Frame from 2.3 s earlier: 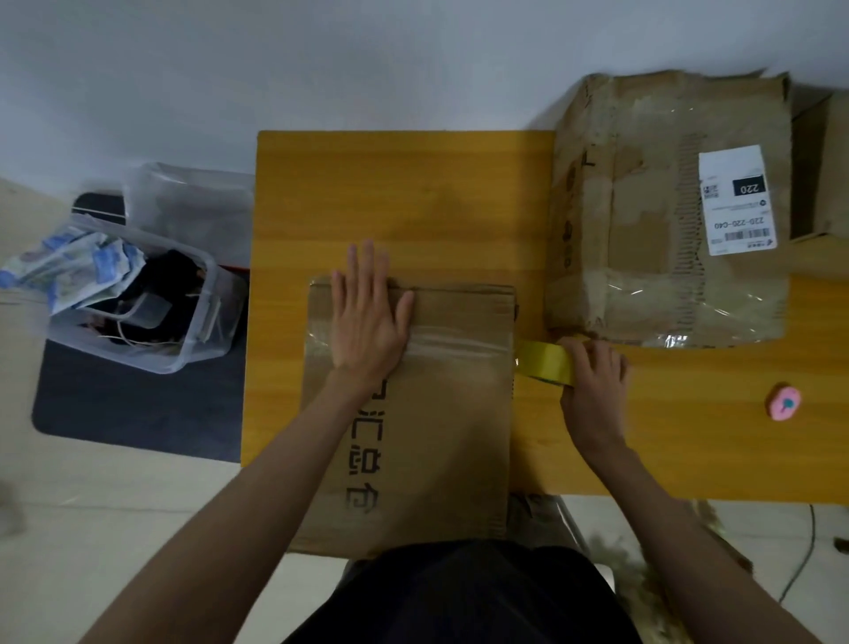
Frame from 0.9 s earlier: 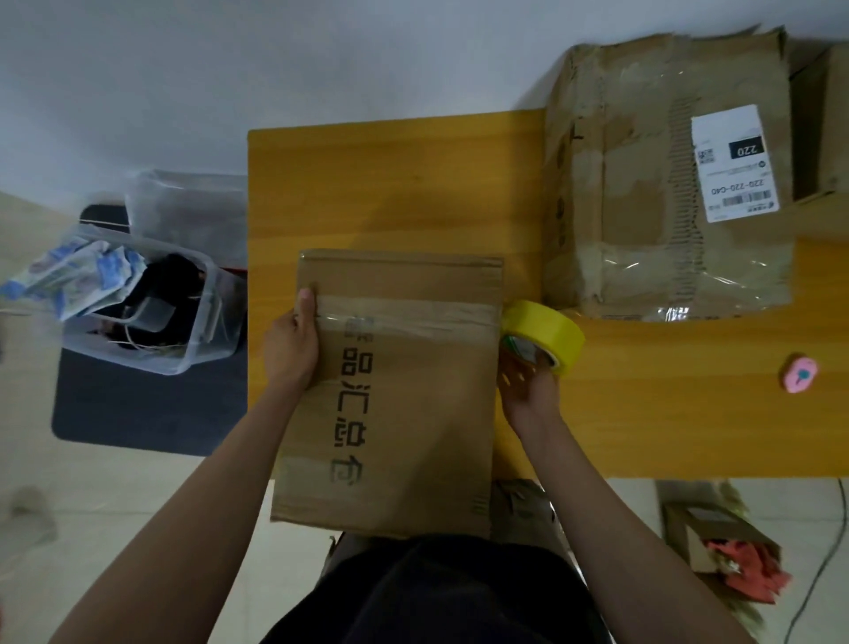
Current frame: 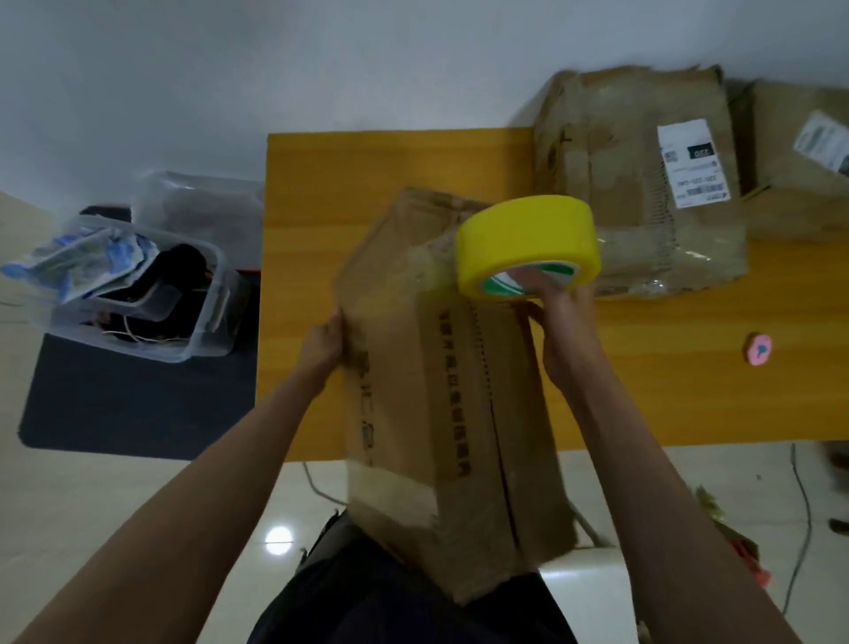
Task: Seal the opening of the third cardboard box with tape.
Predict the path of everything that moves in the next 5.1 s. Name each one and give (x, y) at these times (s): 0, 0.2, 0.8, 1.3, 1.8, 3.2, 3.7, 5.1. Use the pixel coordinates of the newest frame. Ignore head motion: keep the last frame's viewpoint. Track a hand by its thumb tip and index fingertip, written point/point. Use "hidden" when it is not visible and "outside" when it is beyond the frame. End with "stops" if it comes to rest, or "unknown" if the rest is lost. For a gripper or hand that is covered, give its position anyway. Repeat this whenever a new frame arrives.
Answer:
narrow cardboard box with printed Chinese text: (444, 385) (446, 407) (410, 396) (408, 384) (401, 386) (391, 401) (406, 393) (417, 400)
yellow tape roll: (527, 248) (451, 255) (450, 231) (511, 243) (497, 270) (484, 279) (484, 279) (470, 260)
small pink box cutter: (759, 349) (759, 349) (759, 349) (759, 349) (759, 349) (759, 349) (766, 345) (549, 241)
left hand: (340, 308)/(349, 346) (357, 294)/(356, 295) (426, 201)/(426, 213) (428, 209)/(401, 232) (428, 206)/(409, 227) (456, 222)/(438, 227) (445, 226)/(466, 242) (466, 246)/(448, 241)
right hand: (513, 269)/(527, 242) (468, 243)/(483, 216) (480, 227)/(481, 199) (544, 247)/(534, 207) (511, 263)/(509, 250) (629, 339)/(616, 333) (720, 343)/(760, 333) (541, 241)/(556, 236)

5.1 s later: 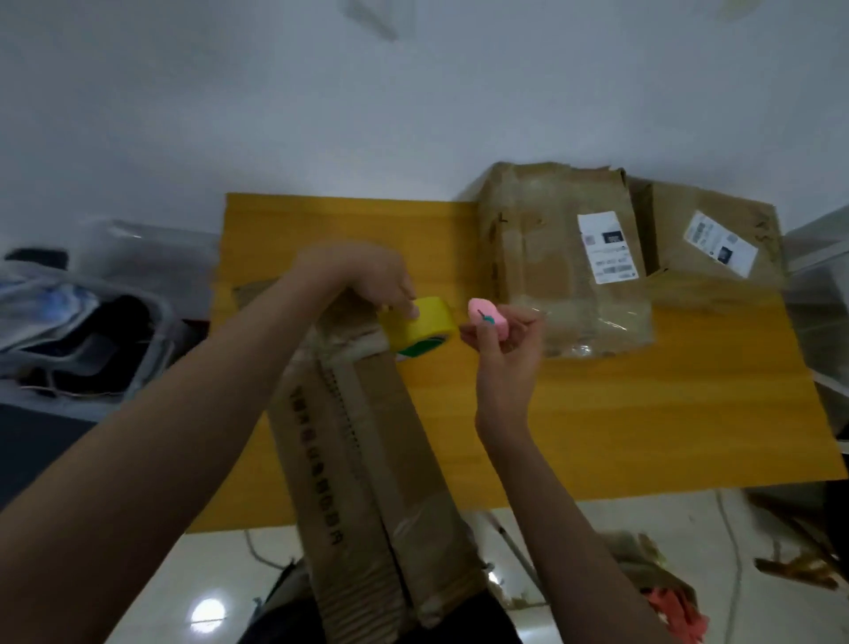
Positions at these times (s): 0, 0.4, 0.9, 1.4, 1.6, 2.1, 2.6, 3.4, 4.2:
narrow cardboard box with printed Chinese text: (365, 465) (342, 467) (344, 468) (344, 469) (343, 470) (337, 472) (341, 472) (335, 466) (337, 460)
yellow tape roll: (419, 327) (406, 320) (406, 318) (406, 318) (398, 325) (390, 327) (392, 330) (416, 321) (452, 368)
small pink box cutter: (487, 319) (373, 346) (369, 336) (368, 337) (385, 364) (445, 417) stops
left hand: (415, 316)/(399, 308) (379, 315)/(378, 320) (384, 310)/(387, 315) (386, 309)/(390, 314) (385, 314)/(389, 312) (381, 314)/(386, 309) (382, 312)/(390, 307) (386, 310)/(369, 319) (444, 379)/(453, 304)
right hand: (481, 317)/(494, 313) (370, 343)/(371, 330) (362, 334)/(367, 328) (359, 334)/(361, 319) (371, 359)/(370, 349) (441, 421)/(448, 417) (384, 345)/(387, 303) (416, 348)/(442, 351) (432, 396)/(473, 390)

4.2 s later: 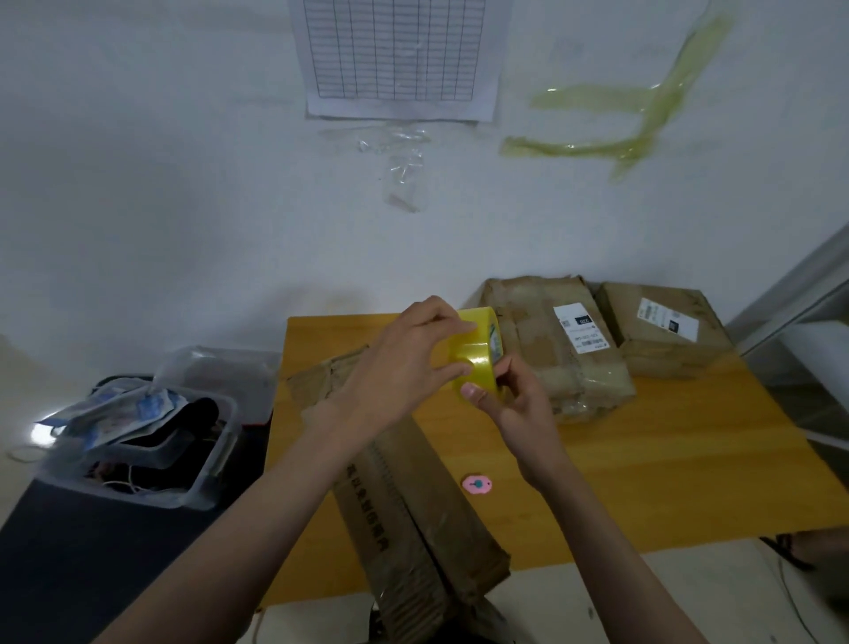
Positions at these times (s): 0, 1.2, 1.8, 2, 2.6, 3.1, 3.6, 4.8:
narrow cardboard box with printed Chinese text: (391, 491) (391, 491) (391, 491) (391, 491) (391, 491) (398, 470) (408, 459) (357, 388)
yellow tape roll: (475, 353) (493, 360) (517, 364) (521, 375) (533, 462) (541, 476) stops
left hand: (471, 368)/(471, 325) (484, 340)/(485, 346) (505, 351)/(482, 316) (514, 363)/(484, 330) (457, 340)/(446, 345) (339, 346)/(334, 363) (372, 342)/(363, 349) (256, 339)/(250, 356)
right hand: (465, 384)/(490, 389) (484, 377)/(499, 384) (503, 385)/(521, 392) (505, 390)/(523, 398) (528, 468)/(533, 469) (503, 426)/(519, 423) (392, 348)/(402, 324) (445, 355)/(451, 365)

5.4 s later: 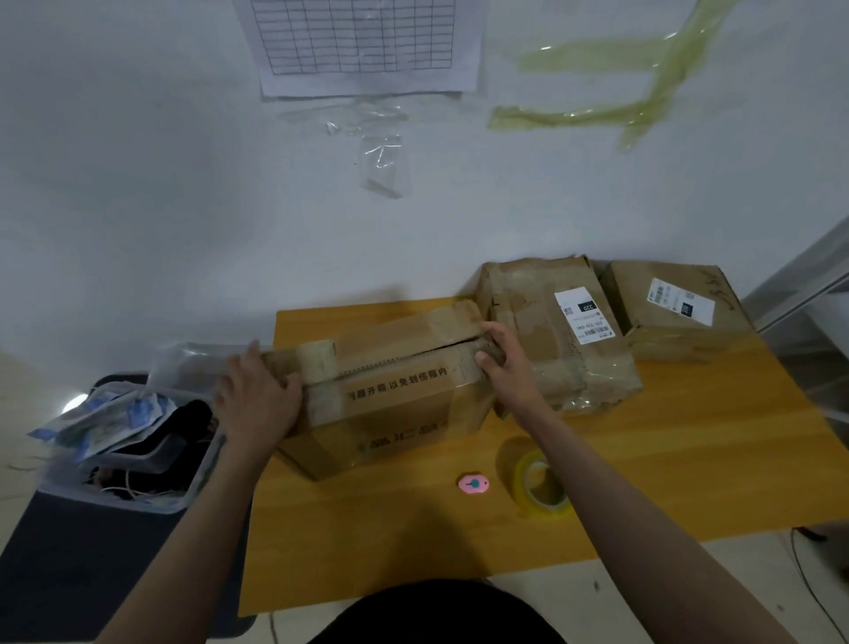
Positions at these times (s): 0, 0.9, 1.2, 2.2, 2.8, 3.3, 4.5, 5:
narrow cardboard box with printed Chinese text: (378, 389) (391, 381) (396, 381) (405, 411) (405, 411) (405, 411) (393, 377) (401, 381)
yellow tape roll: (541, 483) (545, 478) (547, 477) (538, 432) (554, 429) (520, 427) (493, 418) (495, 423)
left hand: (293, 374)/(257, 349) (467, 387)/(455, 346) (468, 390)/(456, 351) (526, 389)/(530, 379) (524, 354)/(523, 356) (440, 280)/(437, 281) (444, 317)/(436, 293) (462, 359)/(463, 320)
right hand: (481, 355)/(481, 327) (523, 503)/(527, 487) (527, 496)/(531, 490) (540, 457)/(560, 461) (563, 427)/(554, 419) (517, 408)/(507, 423) (484, 411)/(477, 408) (485, 413)/(476, 409)

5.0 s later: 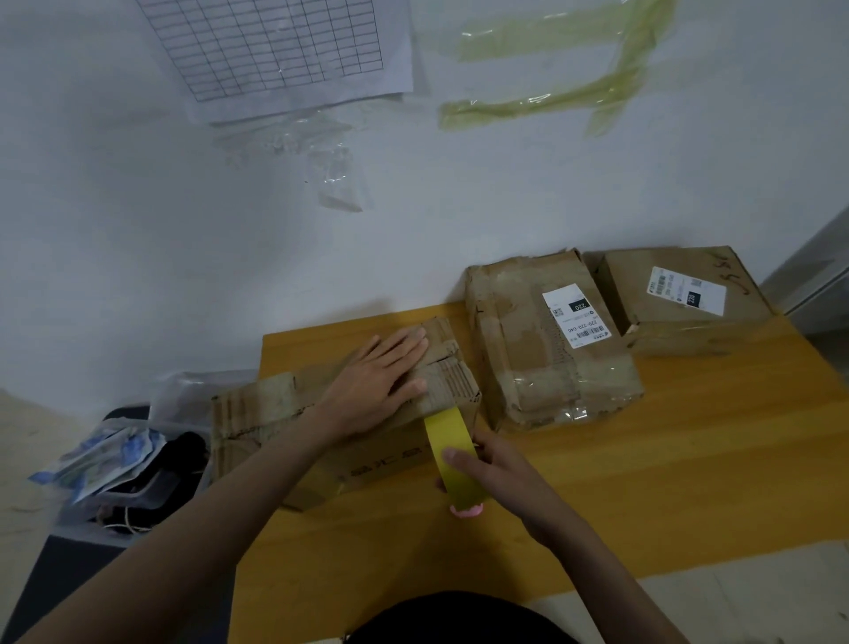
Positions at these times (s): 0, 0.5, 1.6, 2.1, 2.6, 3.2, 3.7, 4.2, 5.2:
narrow cardboard box with printed Chinese text: (352, 416) (349, 397) (332, 384) (356, 497) (348, 493) (346, 484) (350, 483) (349, 481) (335, 477)
yellow tape roll: (455, 457) (446, 425) (464, 397) (408, 404) (489, 419) (508, 436) (501, 441) (492, 446) (477, 412)
left hand: (426, 382)/(428, 338) (423, 379)/(420, 321) (378, 324)/(379, 289) (318, 403)/(328, 399) (307, 407)/(326, 411) (302, 404)/(327, 418) (308, 404)/(324, 417) (309, 414)/(319, 430) (287, 411)/(302, 427)
right hand: (445, 445)/(439, 440) (426, 452)/(435, 427) (455, 427)/(473, 396) (420, 421)/(409, 380) (518, 439)/(503, 404) (539, 457)/(523, 421) (527, 458)/(515, 428) (501, 464)/(519, 436) (451, 430)/(452, 417)

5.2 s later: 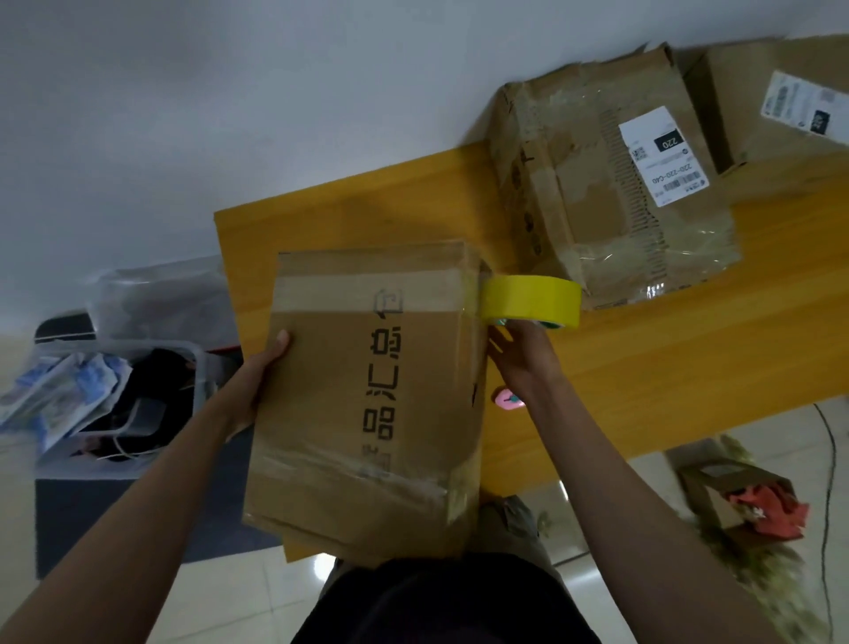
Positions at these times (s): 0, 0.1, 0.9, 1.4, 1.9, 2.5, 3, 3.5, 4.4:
narrow cardboard box with printed Chinese text: (371, 398) (384, 397) (415, 457) (402, 443) (392, 431) (391, 429) (391, 439) (398, 446) (384, 440)
yellow tape roll: (531, 301) (538, 278) (447, 259) (407, 264) (507, 268) (516, 274) (508, 272) (538, 286) (503, 305)
left hand: (295, 336)/(310, 340) (301, 332)/(320, 340) (321, 177)/(351, 180) unknown
right hand: (499, 325)/(497, 309) (507, 306)/(507, 291) (460, 257)/(483, 234) (417, 273)/(446, 241) (534, 282)/(523, 236) (523, 279)/(537, 217) (503, 287)/(525, 248) (560, 290)/(566, 261) (481, 325)/(491, 305)

